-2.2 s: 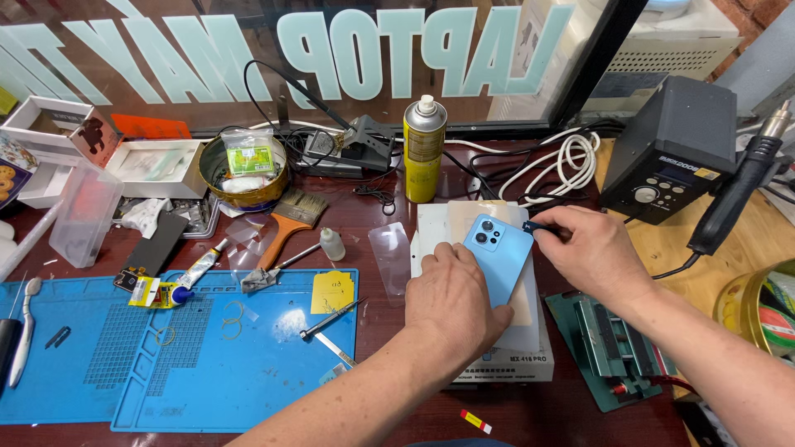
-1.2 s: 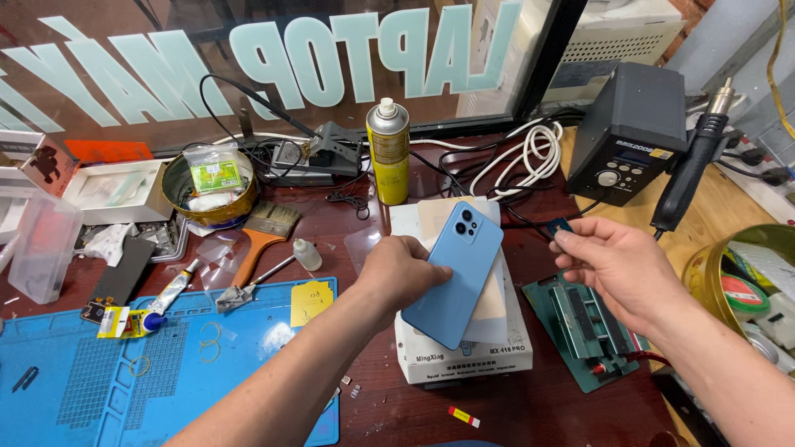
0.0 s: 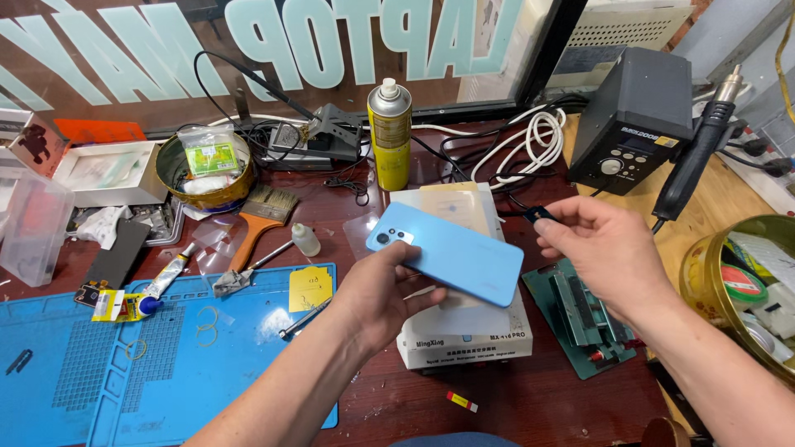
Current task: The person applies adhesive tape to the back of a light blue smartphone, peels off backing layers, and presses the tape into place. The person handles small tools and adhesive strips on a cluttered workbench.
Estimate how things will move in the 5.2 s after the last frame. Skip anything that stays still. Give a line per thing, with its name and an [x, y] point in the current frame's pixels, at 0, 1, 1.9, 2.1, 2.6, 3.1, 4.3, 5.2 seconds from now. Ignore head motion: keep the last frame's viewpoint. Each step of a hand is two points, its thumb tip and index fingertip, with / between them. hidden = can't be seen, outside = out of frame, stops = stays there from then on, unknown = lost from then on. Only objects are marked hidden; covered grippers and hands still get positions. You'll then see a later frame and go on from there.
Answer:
light blue smartphone: [446, 253] [451, 269] stops
black razor blade: [539, 216] [473, 232] [472, 230] [469, 233] [469, 230] [466, 234] [463, 231] [455, 234]
left hand: [416, 247]/[423, 252] [415, 262]/[401, 266] [422, 270]/[392, 251] stops
right hand: [541, 224]/[538, 216] [478, 240]/[482, 232] [478, 235]/[481, 228] [475, 239]/[479, 232] [471, 236]/[475, 230] [473, 243]/[476, 234] [470, 238]/[472, 230] [467, 240]/[469, 235]

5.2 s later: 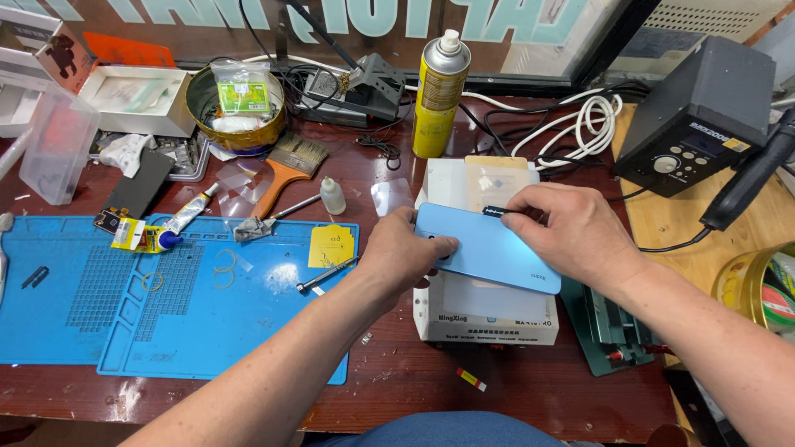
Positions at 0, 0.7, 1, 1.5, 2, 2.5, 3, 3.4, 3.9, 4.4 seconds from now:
black razor blade: [497, 212] [474, 209] [475, 204] [470, 206] [463, 206] [468, 208] [461, 206] [463, 206] [492, 211] [503, 215]
right hand: [509, 220]/[511, 215] [485, 215]/[485, 211] [483, 214]/[489, 212] [478, 214]/[483, 212] [475, 215]/[479, 212] [478, 225]/[474, 206] [470, 214]/[476, 210] [475, 212]/[478, 208] [501, 219]/[504, 214] [508, 223]/[515, 220]

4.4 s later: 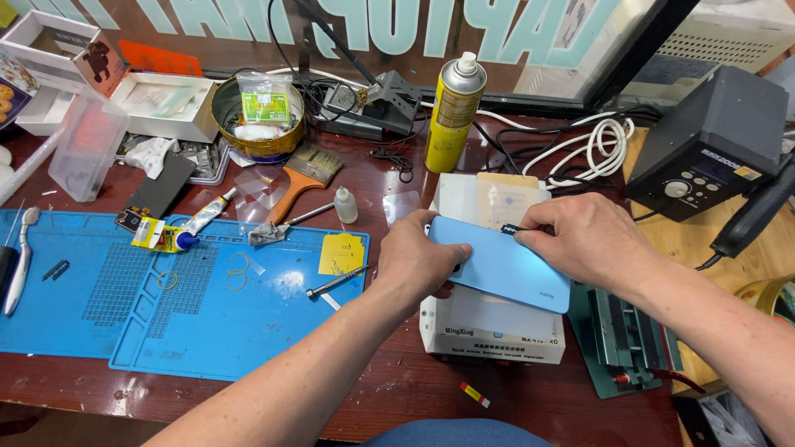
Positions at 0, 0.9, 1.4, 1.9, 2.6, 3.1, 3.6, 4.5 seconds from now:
light blue smartphone: [498, 263] [489, 267] [489, 267] [489, 267] [485, 257] [483, 257] [463, 262] [463, 262]
small clear dropper bottle: [345, 206] [345, 206] [368, 161] [551, 187] [568, 268] [555, 268] [442, 211] [332, 204]
left hand: [467, 252]/[434, 219] [334, 214]/[304, 188] [380, 173]/[368, 168] [568, 200]/[526, 204] [451, 255]/[412, 198] [447, 254]/[418, 200] [454, 215]/[452, 205] [323, 203]/[307, 181]
right hand: [517, 237]/[525, 235] [578, 235]/[568, 211] [574, 216]/[570, 195] [527, 226]/[537, 168] [557, 278]/[573, 266] [550, 277]/[570, 268] [452, 253]/[462, 207] [551, 246]/[562, 226]

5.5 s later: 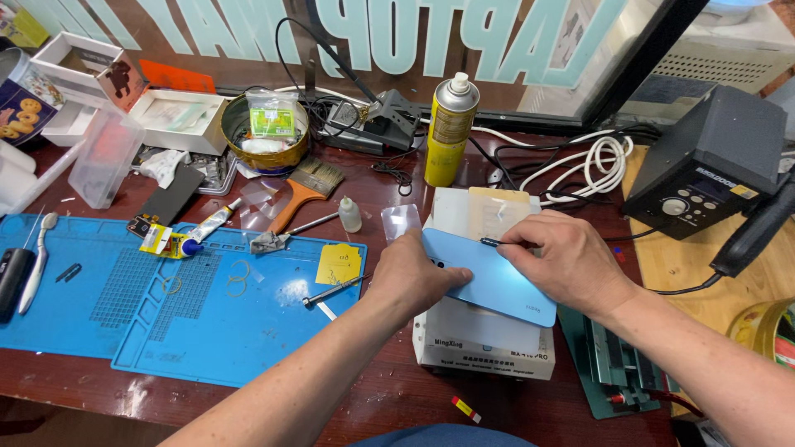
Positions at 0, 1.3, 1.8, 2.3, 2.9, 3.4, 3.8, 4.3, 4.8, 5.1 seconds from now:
light blue smartphone: [488, 277] [477, 280] [476, 283] [479, 283] [479, 283] [474, 285] [478, 283] stops
black razor blade: [493, 242] [442, 224] [441, 227] [452, 230] [450, 227] stops
left hand: [467, 277]/[427, 253] [466, 277]/[426, 249] [466, 278]/[429, 236] [467, 278]/[426, 228] [470, 276]/[427, 243] [469, 278]/[428, 245] [468, 279]/[427, 246] [469, 278]/[426, 245] [468, 279]/[433, 235] [468, 279]/[430, 233]
right hand: [504, 250]/[507, 245] [441, 233]/[442, 221] [446, 232]/[451, 227] [458, 237]/[462, 231] [454, 233]/[457, 229] [449, 235]/[452, 231] [448, 231]/[449, 226] [448, 230]/[450, 223] [451, 235]/[457, 229] [449, 233]/[452, 224]

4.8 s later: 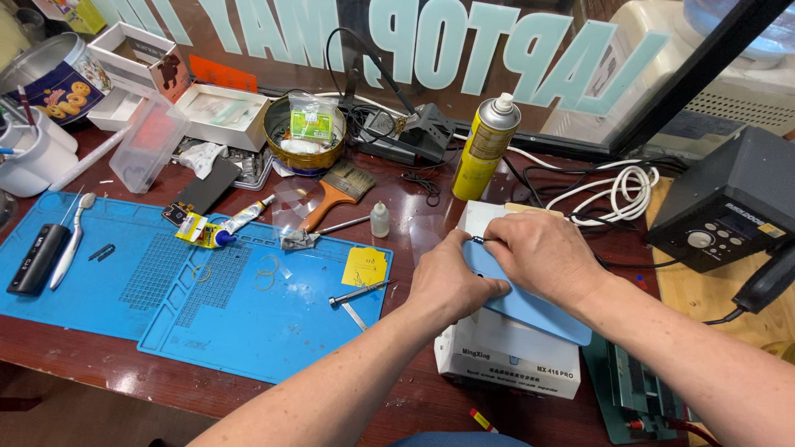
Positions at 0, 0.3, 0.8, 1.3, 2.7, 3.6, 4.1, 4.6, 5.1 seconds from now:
black razor blade: [479, 240] [480, 239] [506, 210] [542, 255] [536, 258] stops
right hand: [490, 248]/[496, 243] [489, 245]/[490, 238] [511, 215]/[513, 212] [549, 262]/[551, 254] [542, 266]/[546, 260] stops

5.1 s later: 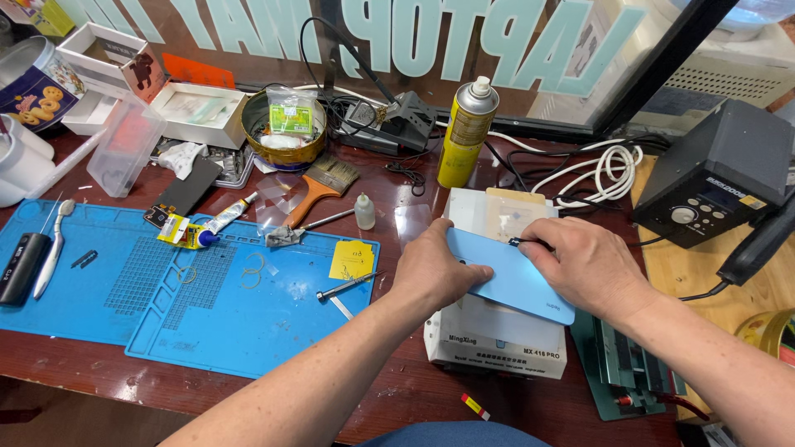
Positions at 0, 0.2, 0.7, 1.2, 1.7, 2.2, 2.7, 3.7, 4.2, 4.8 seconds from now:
light blue smartphone: [508, 276] [508, 275] [510, 276] [507, 275] [507, 275] [507, 273] [506, 274] [504, 276] [474, 252] [474, 252]
black razor blade: [519, 242] [519, 242] [522, 242] [510, 239] [509, 240] [491, 231] [492, 233] [495, 236] [480, 224] [460, 208]
left hand: [489, 277]/[443, 225] [490, 277]/[442, 224] [488, 277]/[442, 223] [488, 278]/[442, 222] [488, 276]/[443, 223] [488, 275]/[441, 221] [488, 276]/[441, 224] [484, 264]/[431, 221] [281, 221]/[274, 223] [251, 225]/[243, 224]
right hand: [526, 250]/[531, 243] [524, 251]/[527, 243] [537, 252]/[536, 245] [526, 248]/[528, 243] [520, 247]/[522, 243] [501, 240]/[504, 235] [501, 239]/[503, 235] [505, 253]/[513, 233] [440, 241]/[435, 221] [300, 256]/[306, 256]

